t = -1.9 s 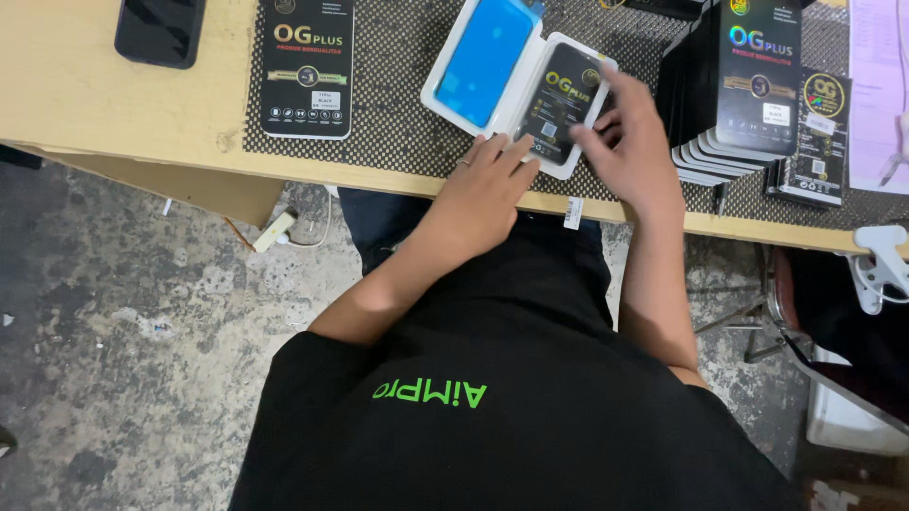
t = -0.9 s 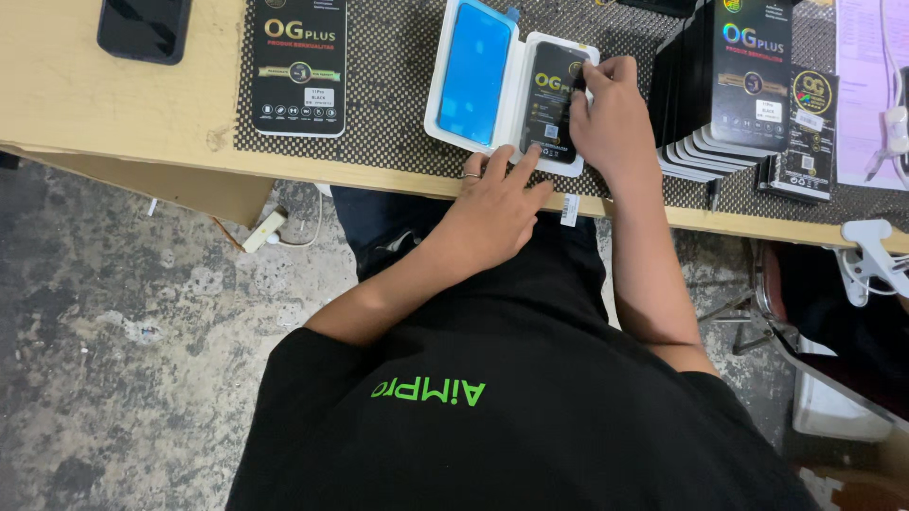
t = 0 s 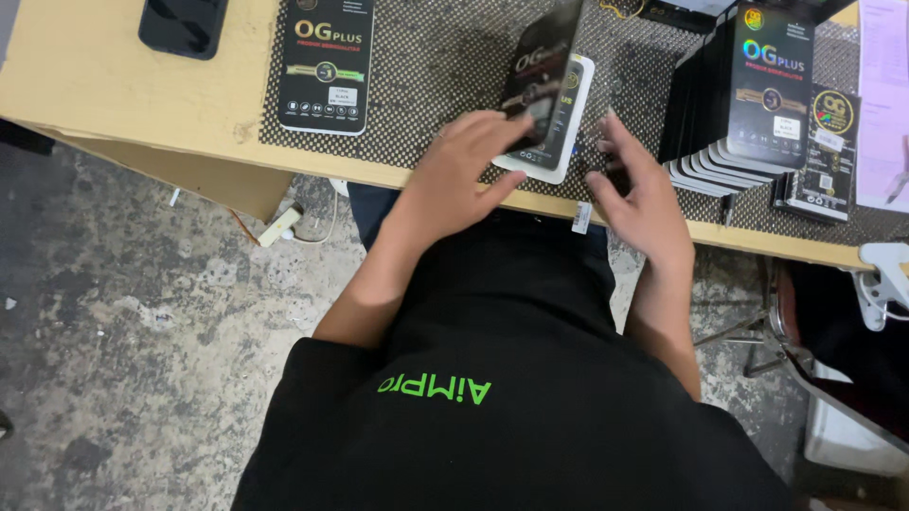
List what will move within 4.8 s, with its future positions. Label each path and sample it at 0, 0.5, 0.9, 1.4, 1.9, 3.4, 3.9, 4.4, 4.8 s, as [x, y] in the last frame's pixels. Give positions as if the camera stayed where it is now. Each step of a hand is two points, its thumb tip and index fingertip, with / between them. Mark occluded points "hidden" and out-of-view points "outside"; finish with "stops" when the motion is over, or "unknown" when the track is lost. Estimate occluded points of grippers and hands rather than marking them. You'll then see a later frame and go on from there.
black OG Plus box: [545, 102] [546, 107] [547, 108] [548, 116] [775, 73] [771, 84] stops
black OG Plus box: [325, 61] [325, 61] [325, 61] [325, 61] [325, 61] [561, 81] [557, 96] stops
left hand: [527, 183]/[532, 136] [535, 216]/[550, 184] [535, 194]/[542, 139] [518, 183]/[521, 133] [690, 184]/[724, 139] [573, 167]/[545, 94] [579, 166]/[541, 105] stops
right hand: [592, 185]/[610, 124] [569, 195]/[565, 168] [573, 139]/[584, 88] [568, 169]/[580, 117] [742, 177]/[802, 112] [576, 166]/[605, 96] [577, 175]/[610, 95] [582, 173]/[606, 108] [579, 173]/[601, 116]

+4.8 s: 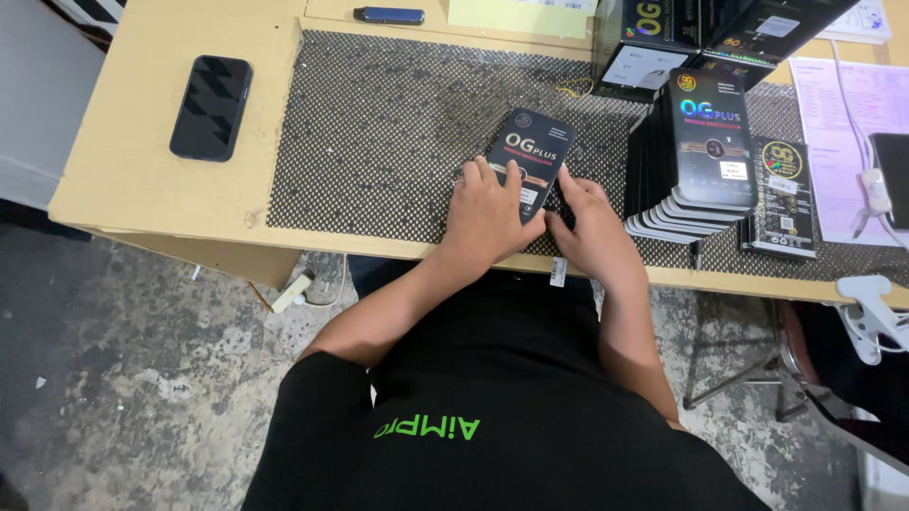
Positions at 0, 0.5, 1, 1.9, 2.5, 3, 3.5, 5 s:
black OG Plus box: [521, 166] [520, 171] [521, 164] [502, 188] [500, 190] [497, 191] stops
blue film sheet: hidden hidden hidden [525, 172] [465, 171] [465, 186] [461, 183] [454, 180]
left hand: [548, 220]/[513, 172] [550, 226]/[513, 181] [552, 213]/[515, 168] [441, 187]/[439, 195] [443, 192]/[442, 188] [449, 198]/[457, 191] [459, 198]/[454, 179] [535, 259]/[522, 181]
right hand: [549, 227]/[562, 177] [556, 227]/[558, 172] [563, 225]/[562, 163] [564, 211]/[572, 165] [495, 215]/[480, 193] [466, 271]/[456, 239] [555, 223]/[562, 193] [527, 120]/[546, 138]

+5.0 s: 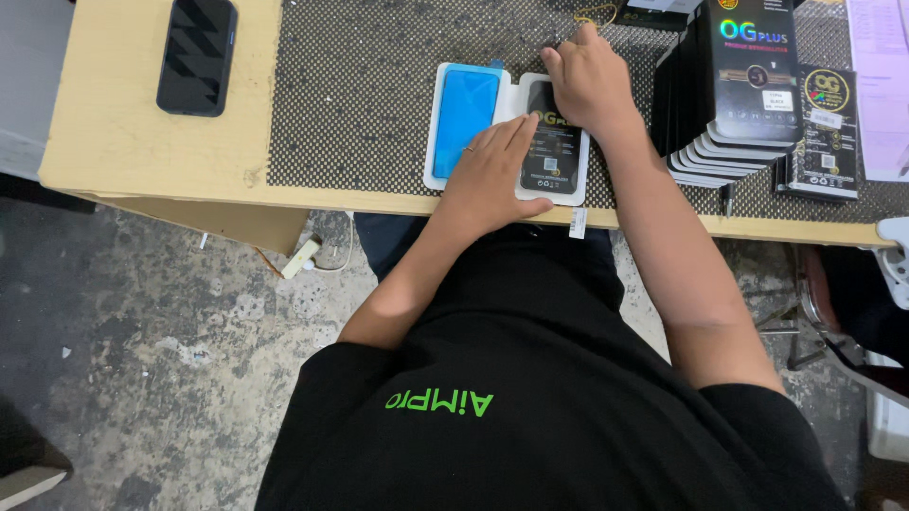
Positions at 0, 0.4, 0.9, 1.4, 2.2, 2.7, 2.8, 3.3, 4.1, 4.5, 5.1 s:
phone screen with OG Plus printed film: [552, 138] [550, 135] [547, 130] [547, 116] [554, 111] [554, 112] [553, 114] [571, 163] [565, 184] [554, 187] [564, 186]
left hand: [552, 210]/[538, 123] [562, 212]/[534, 119] [564, 209]/[535, 110] [563, 198]/[512, 95] [542, 172]/[541, 135] [541, 173]/[539, 134] [540, 175]/[539, 136] [566, 166]/[561, 105] [584, 155]/[594, 102] [590, 141]/[600, 125] [566, 149]/[592, 111]
right hand: [542, 54]/[563, 75] [546, 52]/[565, 82] [546, 33]/[577, 79] [579, 78]/[581, 25] [605, 65]/[575, 59] [597, 73]/[568, 73] [624, 60]/[568, 62] [592, 163]/[591, 141] [590, 185]/[590, 153] [586, 196]/[587, 173] [591, 186]/[583, 159]

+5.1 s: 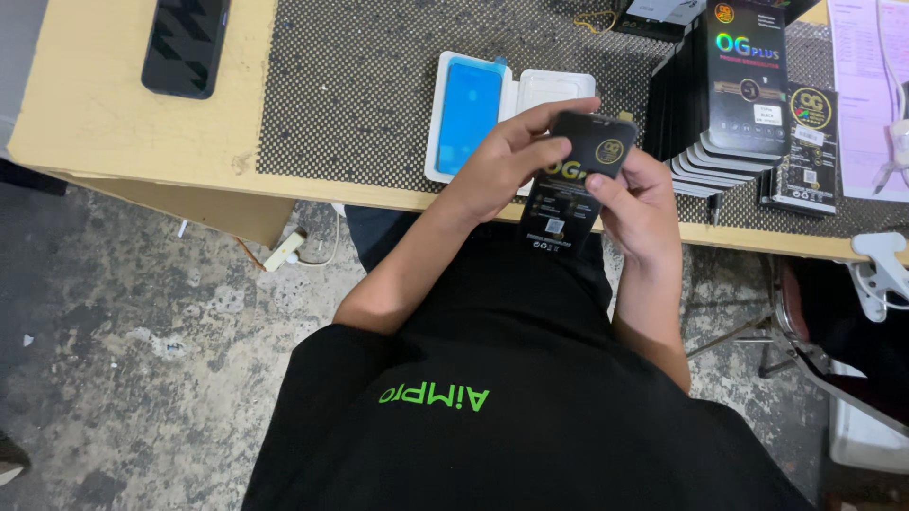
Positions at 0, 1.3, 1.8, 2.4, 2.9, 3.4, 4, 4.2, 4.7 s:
phone screen with OG Plus printed film: [577, 185] [574, 83] [589, 85] [622, 85] [619, 86] [627, 85] [657, 136] [655, 143] [641, 120]
left hand: [570, 150]/[597, 113] [555, 145]/[557, 111] [569, 167]/[570, 134] [555, 166]/[582, 114] [553, 142]/[585, 142] [579, 177]/[582, 149] [583, 205]/[598, 179] [584, 206]/[597, 188] [587, 204]/[591, 172]
right hand: [591, 188]/[584, 161] [587, 163]/[573, 143] [600, 164]/[589, 149] [617, 158]/[616, 140] [610, 158]/[612, 136] [603, 158]/[610, 138] [755, 160]/[762, 104] [763, 147]/[766, 127] [674, 144]/[676, 155]

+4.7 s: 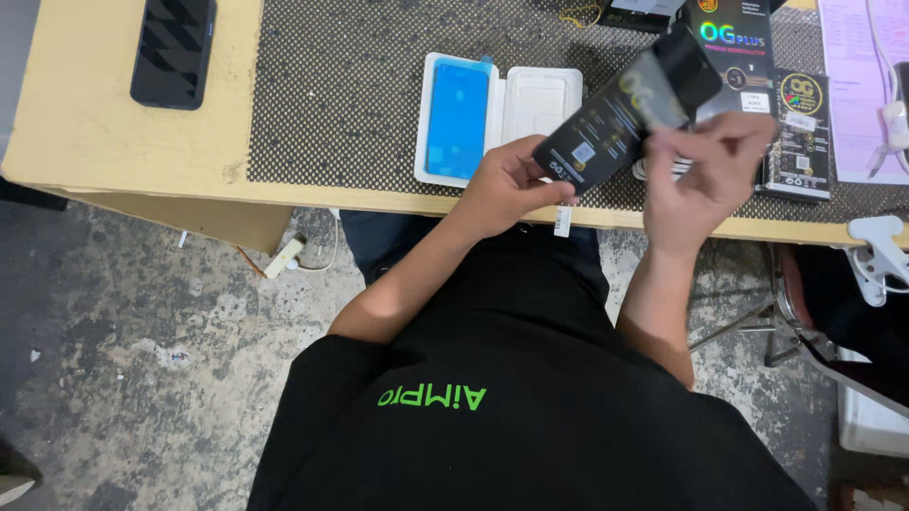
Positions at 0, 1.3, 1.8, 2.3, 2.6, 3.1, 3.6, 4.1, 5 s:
phone screen with OG Plus printed film: [625, 114] [622, 114] [626, 118] [624, 116] [624, 117] [621, 136] [621, 151] [616, 169] [607, 169]
left hand: [576, 200]/[578, 168] [549, 200]/[557, 140] [553, 203]/[555, 137] [542, 188]/[551, 136] [542, 190]/[553, 141] [547, 198]/[557, 149] [537, 189]/[556, 165] [526, 172]/[550, 163] [523, 156]/[545, 173]
right hand: [660, 136]/[661, 147] [742, 180]/[733, 184] [739, 199]/[730, 195] [734, 201]/[729, 195] [732, 201]/[731, 197] [733, 164]/[737, 156] [717, 166]/[725, 163] [710, 205]/[714, 193] [703, 179]/[706, 174]

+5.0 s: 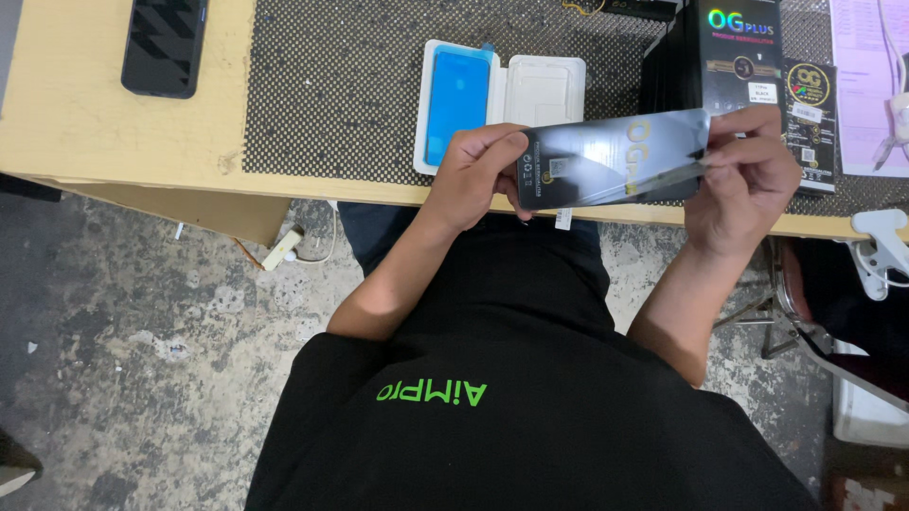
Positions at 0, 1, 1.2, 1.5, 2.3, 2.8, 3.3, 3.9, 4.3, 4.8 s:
phone screen with OG Plus printed film: [612, 160] [611, 159] [610, 157] [605, 156] [616, 151] [612, 147] [610, 146] [560, 53] [555, 47] [536, 44]
left hand: [526, 146]/[548, 164] [529, 149]/[531, 191] [527, 147]/[530, 186] [526, 145]/[529, 182] [536, 152]/[533, 186] [527, 141]/[528, 177] [526, 140]/[518, 179] [517, 130]/[520, 106] [516, 131]/[515, 110] [502, 129]/[499, 110]
right hand: [710, 171]/[713, 165] [722, 144]/[731, 143] [719, 143]/[724, 144] [714, 140]/[717, 140] [735, 147]/[735, 144] [721, 157]/[723, 160] [721, 160]/[720, 162] [705, 157]/[705, 154] [530, 175]/[507, 131] [625, 51]/[620, 36]

